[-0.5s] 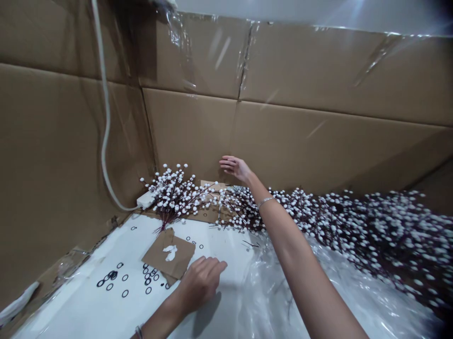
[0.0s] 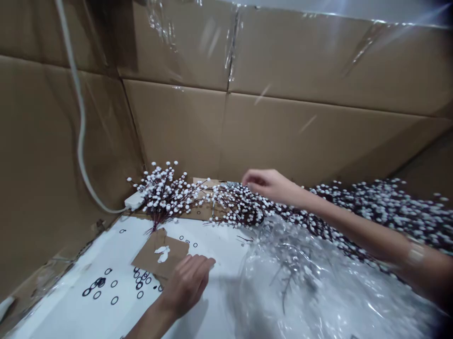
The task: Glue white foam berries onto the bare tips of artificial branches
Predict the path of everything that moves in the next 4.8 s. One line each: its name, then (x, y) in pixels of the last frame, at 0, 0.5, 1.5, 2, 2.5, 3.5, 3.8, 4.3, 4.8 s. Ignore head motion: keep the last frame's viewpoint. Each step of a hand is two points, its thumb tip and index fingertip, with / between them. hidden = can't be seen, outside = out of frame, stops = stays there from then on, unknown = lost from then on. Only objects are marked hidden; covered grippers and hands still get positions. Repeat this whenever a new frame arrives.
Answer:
clear plastic bag: (322, 287) (322, 287) hidden hidden (387, 268) stops
left hand: (205, 269)/(216, 264) (208, 271)/(217, 267) (208, 271)/(215, 267) (204, 264)/(209, 263) (207, 266)/(212, 262) (256, 207)/(259, 206) (253, 210)/(267, 204) (200, 215)/(212, 211) (179, 197)/(189, 191)
right hand: (249, 186)/(245, 188) (363, 244)/(346, 241) unknown

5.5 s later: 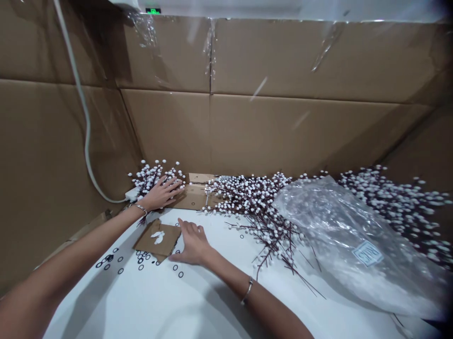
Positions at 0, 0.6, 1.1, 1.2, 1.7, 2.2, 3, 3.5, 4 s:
cardboard square with white glue: (157, 238) (152, 239) (185, 251) (187, 252) stops
left hand: (175, 198)/(185, 190) (170, 200)/(178, 195) (169, 201)/(178, 194) (172, 200)/(178, 193) (175, 192)/(177, 190) (182, 198)/(185, 193) (196, 193)/(199, 186) (193, 193)/(196, 184) (193, 193)/(196, 188)
right hand: (169, 257)/(180, 218) (152, 260)/(166, 219) (192, 274)/(194, 230) (194, 281)/(198, 232) (227, 265)/(230, 238) (236, 266)/(235, 243) (235, 264)/(230, 252) (235, 265)/(229, 255) (235, 266)/(229, 257)

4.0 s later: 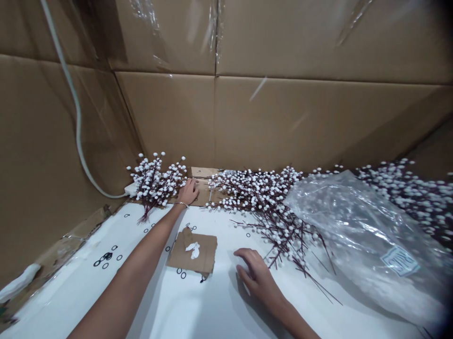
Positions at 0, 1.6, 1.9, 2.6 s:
narrow cardboard flap: (205, 173) (204, 179) (205, 180) (207, 184)

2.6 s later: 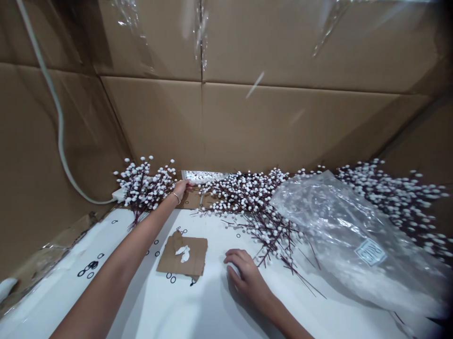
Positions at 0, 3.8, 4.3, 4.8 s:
loose white foam berries: (200, 177) hidden (202, 180) (195, 187)

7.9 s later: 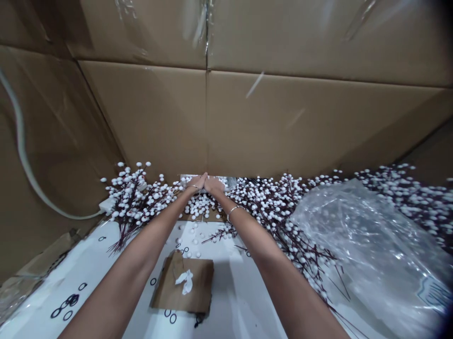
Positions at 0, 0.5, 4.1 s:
loose white foam berries: (203, 197) (202, 200) (196, 210)
left hand: (209, 177)/(205, 179) (205, 176)/(202, 176) (199, 172)/(202, 174)
right hand: (203, 180)/(207, 179) (204, 174)/(204, 179) (199, 174)/(194, 176)

